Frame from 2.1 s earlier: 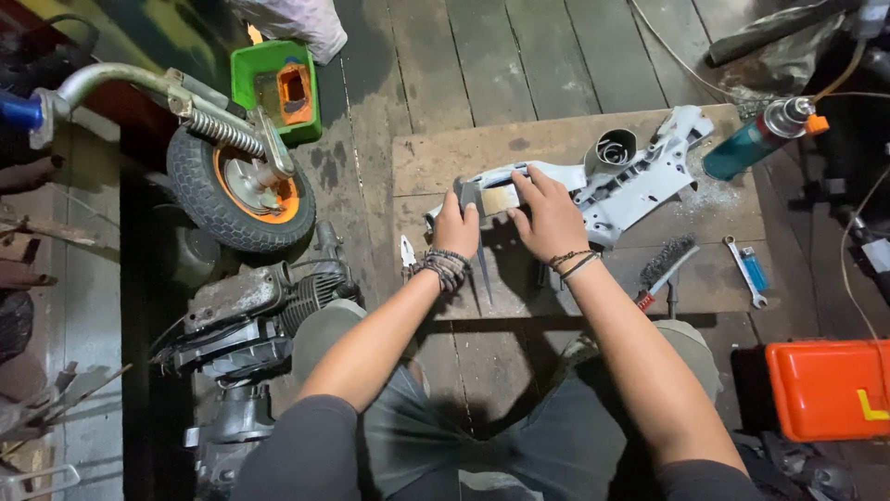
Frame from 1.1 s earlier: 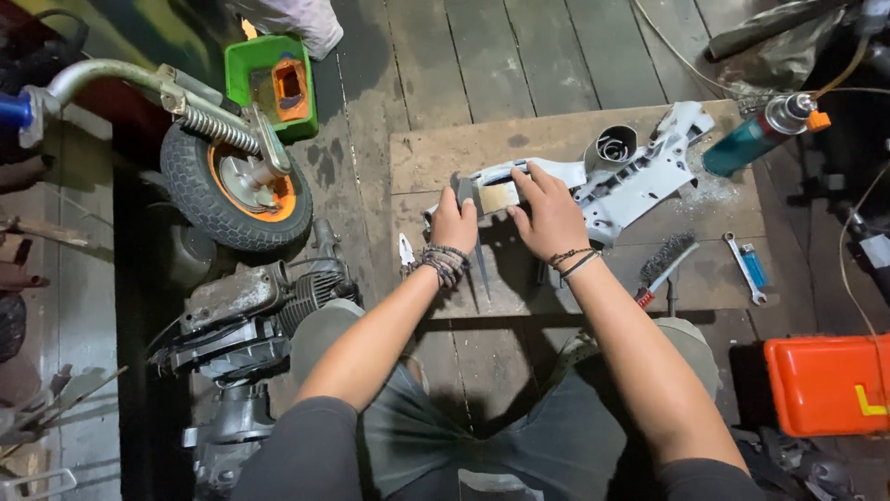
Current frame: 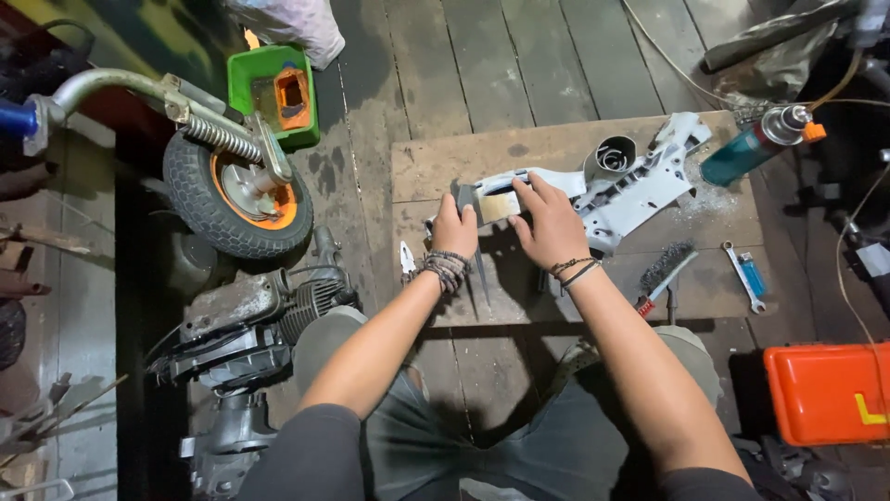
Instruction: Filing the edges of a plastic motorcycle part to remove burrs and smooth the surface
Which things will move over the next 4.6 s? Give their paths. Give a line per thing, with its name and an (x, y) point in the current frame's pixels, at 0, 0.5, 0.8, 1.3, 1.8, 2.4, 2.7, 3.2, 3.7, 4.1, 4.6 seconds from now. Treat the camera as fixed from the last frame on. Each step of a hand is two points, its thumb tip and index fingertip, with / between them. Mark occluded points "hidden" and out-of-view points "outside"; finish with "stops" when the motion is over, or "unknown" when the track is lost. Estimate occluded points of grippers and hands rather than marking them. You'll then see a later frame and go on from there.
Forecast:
left hand: (469, 208)/(450, 197) (469, 213)/(450, 201) (469, 204)/(446, 192) (471, 208)/(451, 198) (473, 215)/(455, 200) (482, 204)/(466, 192) (485, 214)/(470, 199) (485, 201)/(472, 200) (472, 211)/(463, 206) (475, 213)/(461, 200) (465, 200)/(446, 189)

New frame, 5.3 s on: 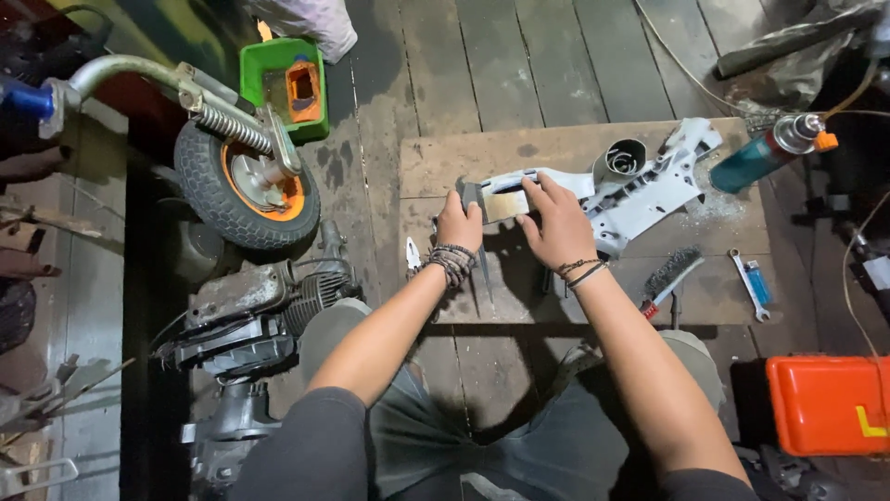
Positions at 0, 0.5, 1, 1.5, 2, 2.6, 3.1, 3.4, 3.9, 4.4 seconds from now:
flat metal file: (480, 239) (486, 248) (480, 237) (480, 236) (482, 242) (484, 240) (457, 208) (441, 214) (467, 237) (484, 248)
left hand: (472, 204)/(451, 194) (480, 214)/(465, 203) (476, 203)/(457, 191) (472, 199)/(454, 189) (476, 208)/(457, 195) (479, 207)/(458, 194) (452, 189)/(447, 175) (433, 181)/(451, 187) (471, 214)/(460, 207) (486, 211)/(476, 222)

